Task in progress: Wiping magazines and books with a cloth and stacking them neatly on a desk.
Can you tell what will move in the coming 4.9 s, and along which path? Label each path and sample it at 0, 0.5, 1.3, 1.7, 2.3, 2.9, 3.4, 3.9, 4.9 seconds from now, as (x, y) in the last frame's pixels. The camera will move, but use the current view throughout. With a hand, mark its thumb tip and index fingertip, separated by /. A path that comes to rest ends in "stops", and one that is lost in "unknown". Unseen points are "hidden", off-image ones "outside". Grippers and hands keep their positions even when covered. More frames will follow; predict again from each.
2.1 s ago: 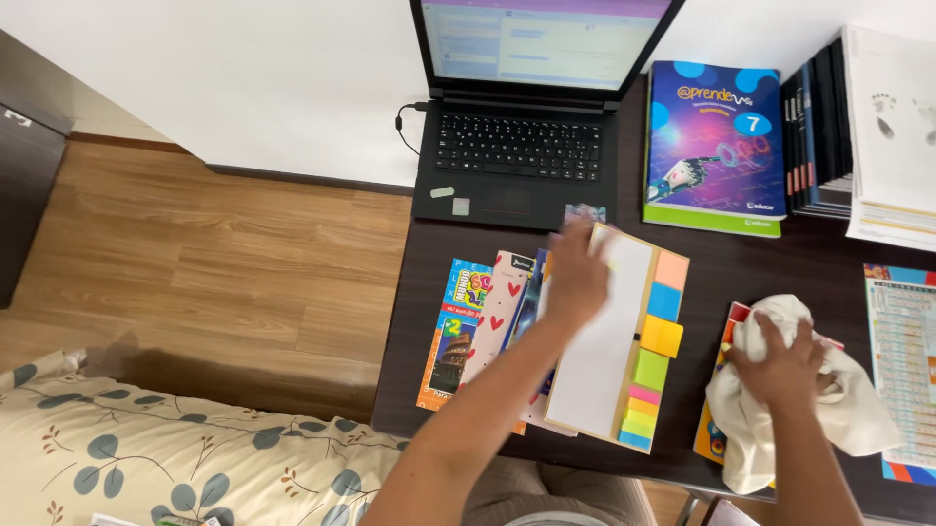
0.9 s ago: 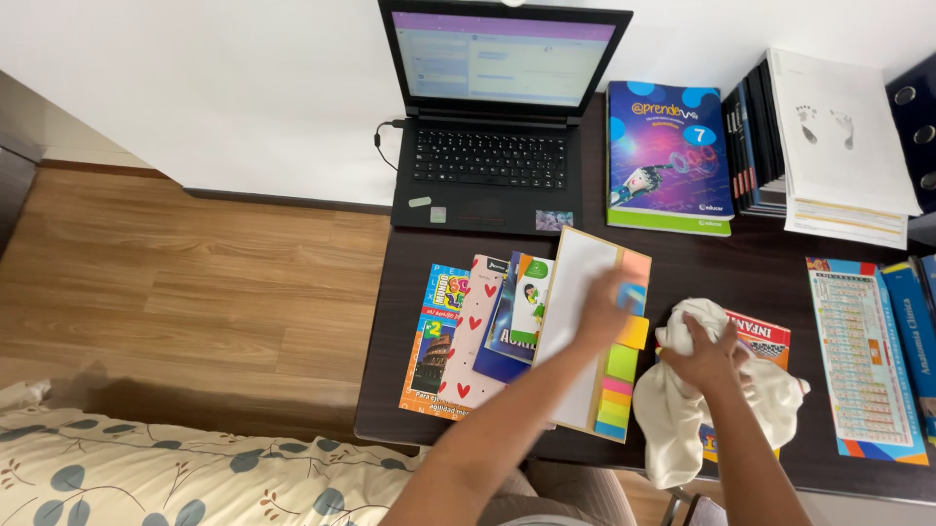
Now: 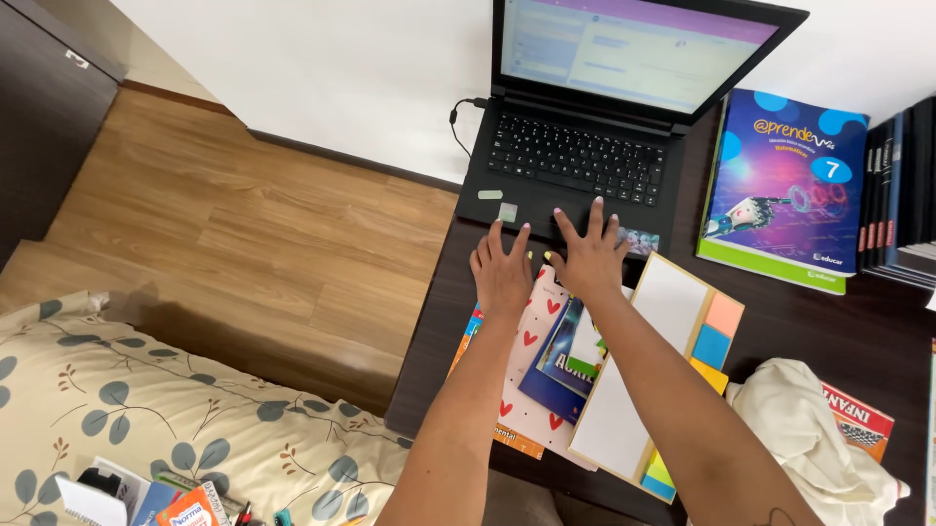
white cleaning cloth: (807, 441) (807, 441) (807, 441) (807, 441) (807, 441) (807, 441) (807, 441) (760, 506) outside
yellow Cheito activity book: (851, 427) (851, 427) (851, 427) (851, 427) (851, 427) (851, 427) (851, 427) (822, 494) (831, 513)
left hand: (525, 254)/(525, 227) (525, 256)/(529, 231) (519, 259)/(532, 232) (522, 261)/(534, 231) (522, 261)/(535, 230) (544, 265)/(553, 228) (536, 271)/(539, 224) (756, 394)/(771, 375) (788, 409)/(788, 394)
right hand: (553, 254)/(558, 212) (551, 256)/(552, 217) (553, 258)/(560, 217) (555, 256)/(558, 220) (556, 256)/(563, 218) (560, 260)/(570, 206) (678, 315)/(715, 270) (724, 496)/(748, 448) (768, 503)/(801, 463)

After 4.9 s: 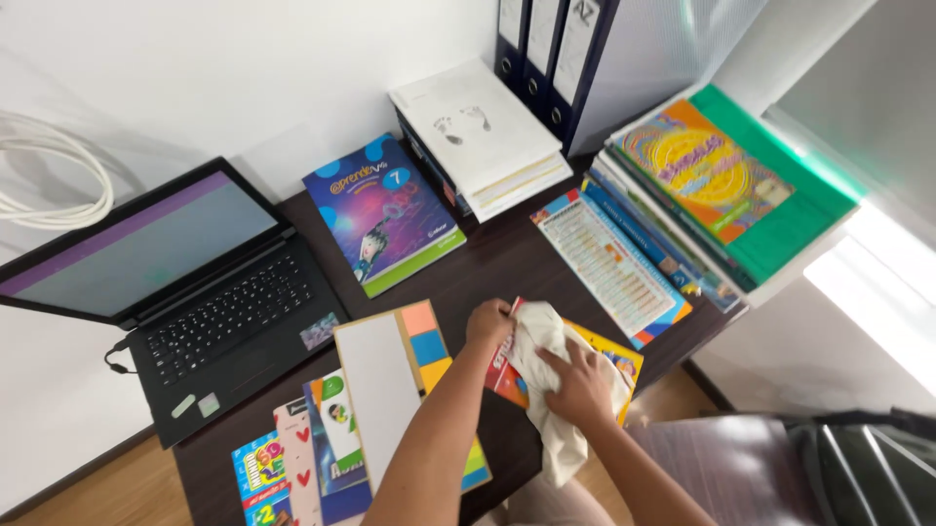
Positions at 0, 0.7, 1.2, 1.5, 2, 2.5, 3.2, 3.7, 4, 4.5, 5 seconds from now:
white cleaning cloth: (563, 387) (582, 370) (543, 325) (509, 306) (523, 297) (541, 303) (539, 321) (546, 323) (581, 357) (562, 361) (524, 343)
yellow Cheito activity book: (563, 365) (509, 269) (502, 324) (511, 345) (501, 328) (498, 309) (500, 311) (492, 314) (495, 311) (495, 319) (460, 356)
left hand: (510, 321)/(509, 310) (469, 259)/(482, 228) (513, 402)/(488, 366) (541, 445)/(493, 376) (510, 385)/(489, 350) (511, 339)/(495, 309) (495, 332)/(472, 308) (496, 336)/(480, 308) (496, 337)/(495, 317) (517, 338)/(506, 316) (465, 327)/(476, 306)
right hand: (544, 393)/(537, 349) (583, 360)/(575, 323) (540, 339)/(515, 317) (485, 307)/(464, 275) (505, 299)/(482, 272) (520, 298)/(508, 271) (507, 332)/(488, 302) (500, 323)/(488, 302) (538, 371)/(538, 330) (545, 336)/(532, 334) (489, 364)/(492, 313)

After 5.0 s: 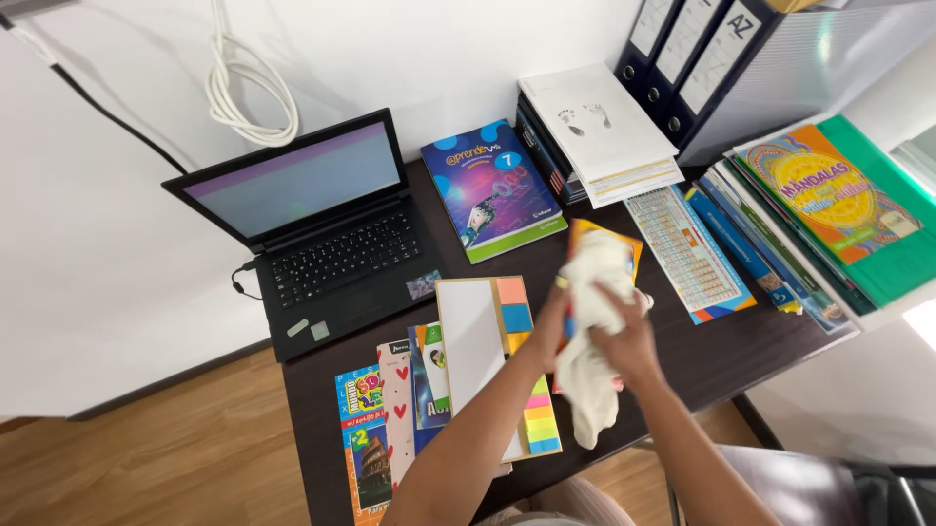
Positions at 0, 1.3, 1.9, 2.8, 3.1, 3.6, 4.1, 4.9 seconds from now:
yellow Cheito activity book: (600, 300) (596, 196) (917, 186) (816, 192) (807, 189) (808, 185) (809, 185) (818, 175)
left hand: (596, 281)/(595, 271) (531, 186)/(542, 164) (762, 140)/(757, 126) (722, 165)/(739, 153) (724, 156)/(737, 150) (725, 151)/(737, 148) (727, 145)/(739, 148) (816, 140)/(846, 123)
right hand: (589, 330)/(599, 284) (678, 275)/(636, 261) outside (825, 248)/(875, 231) (800, 257)/(828, 230) (806, 257)/(828, 229) (803, 263)/(818, 238) (807, 237)/(817, 224)

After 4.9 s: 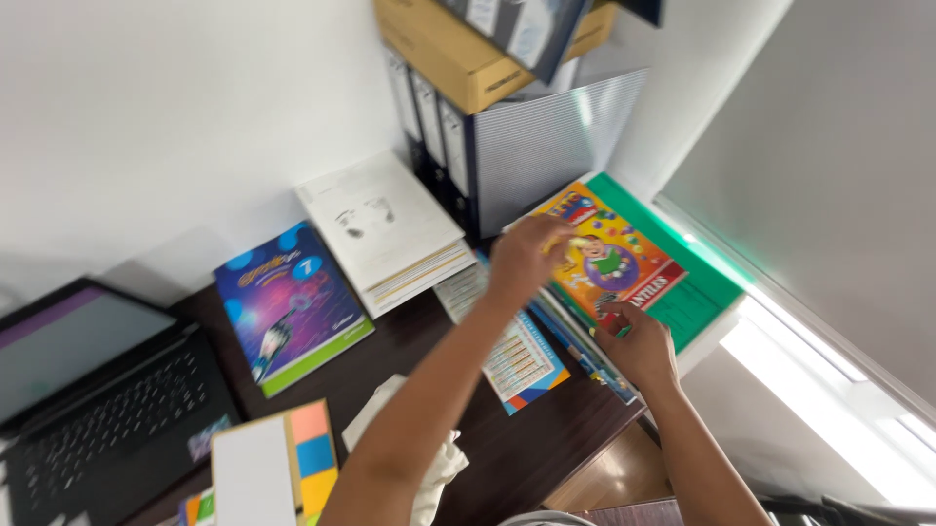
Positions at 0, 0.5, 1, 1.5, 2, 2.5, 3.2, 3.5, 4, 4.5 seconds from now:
white cleaning cloth: (417, 446) (417, 446) (417, 446) (417, 446) (417, 446) (549, 411) (435, 403) (419, 394) (442, 388) (413, 458)
blue and orange word search magazine: outside outside outside outside outside (384, 456) (446, 436) (446, 440) (440, 434) (438, 438)
right hand: (593, 333)/(604, 314) (397, 426)/(391, 406) outside outside (375, 476)/(357, 410) (547, 409)/(562, 360) (428, 430)/(407, 397) (409, 414)/(387, 385) (435, 399)/(419, 367) (405, 476)/(396, 435)

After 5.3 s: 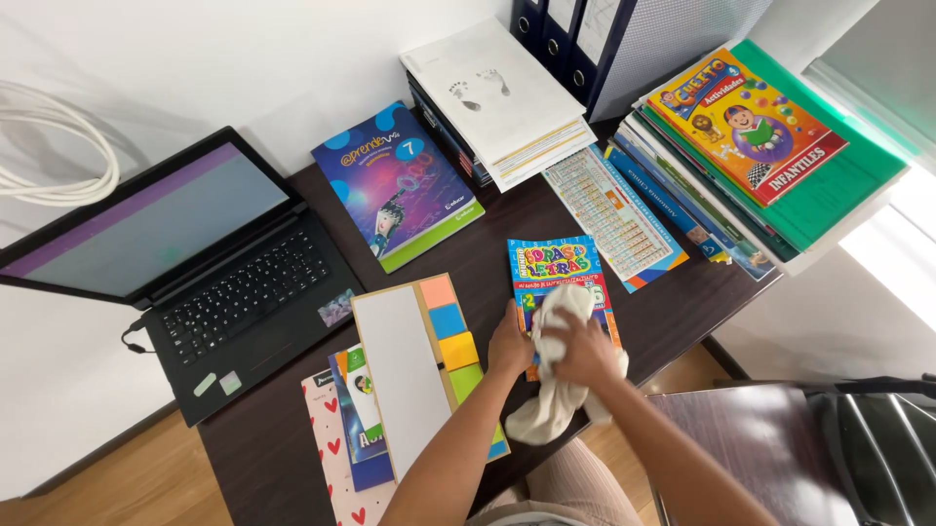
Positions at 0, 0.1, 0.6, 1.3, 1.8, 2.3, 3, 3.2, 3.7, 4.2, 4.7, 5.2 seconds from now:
white cleaning cloth: (563, 362) (569, 329) (578, 362) (552, 313) (555, 284) (538, 324) (622, 323) (618, 338) (642, 345) (601, 300) (580, 268) (585, 260)
blue and orange word search magazine: (562, 304) (555, 307) (523, 210) (554, 320) (551, 322) (550, 320) (537, 317) (540, 306) (536, 303) (494, 310) (532, 282) (531, 280)
left hand: (522, 336)/(509, 299) (516, 340)/(505, 304) (515, 269)/(517, 244) (515, 376)/(477, 319) (512, 373)/(469, 310) (504, 370)/(479, 319) (524, 352)/(523, 320) (579, 363)/(563, 321) (555, 331)/(570, 308) (552, 293)/(566, 277) (533, 281)/(545, 280) (526, 276)/(546, 245)
right hand: (555, 365)/(539, 333) (556, 330)/(539, 298) (581, 348)/(592, 313) (524, 348)/(520, 312) (530, 302)/(535, 274) (517, 352)/(505, 321) (594, 342)/(593, 308) (588, 363)/(585, 329) (651, 331)/(672, 311) (590, 303)/(593, 247) (558, 291)/(550, 249) (567, 283)/(559, 247)

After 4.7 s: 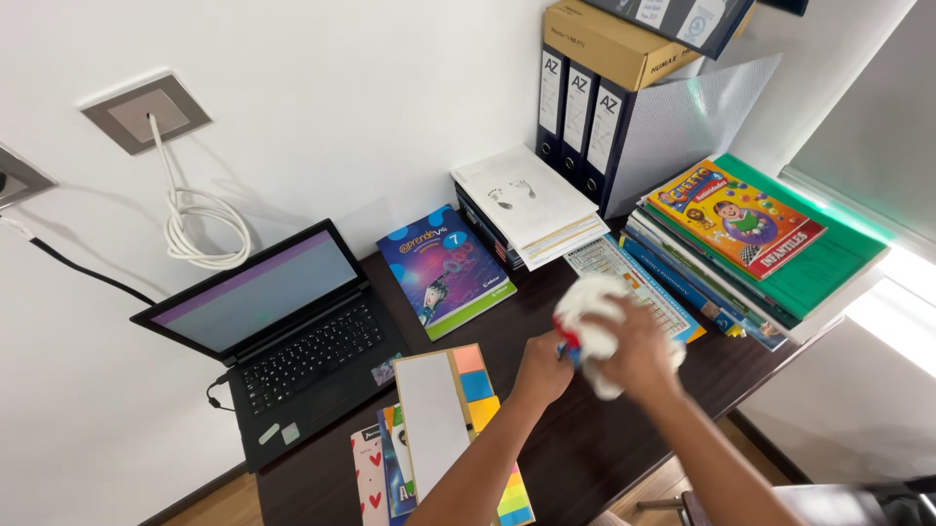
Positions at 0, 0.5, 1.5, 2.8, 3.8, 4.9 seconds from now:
white cleaning cloth: (607, 330) (611, 322) (645, 343) (656, 364) (631, 316) (629, 316)
blue and orange word search magazine: (566, 348) (565, 344) (579, 352) (573, 366) (594, 366) (589, 359)
left hand: (567, 347)/(577, 346) (560, 341)/(577, 314) (567, 356)/(579, 338) (555, 356)/(565, 342) (604, 335)/(605, 330) (578, 351)/(579, 332)
right hand: (591, 357)/(580, 317) (598, 349)/(588, 316) (622, 349)/(630, 316) (664, 347)/(658, 326) (641, 335)/(629, 294) (616, 356)/(592, 323)

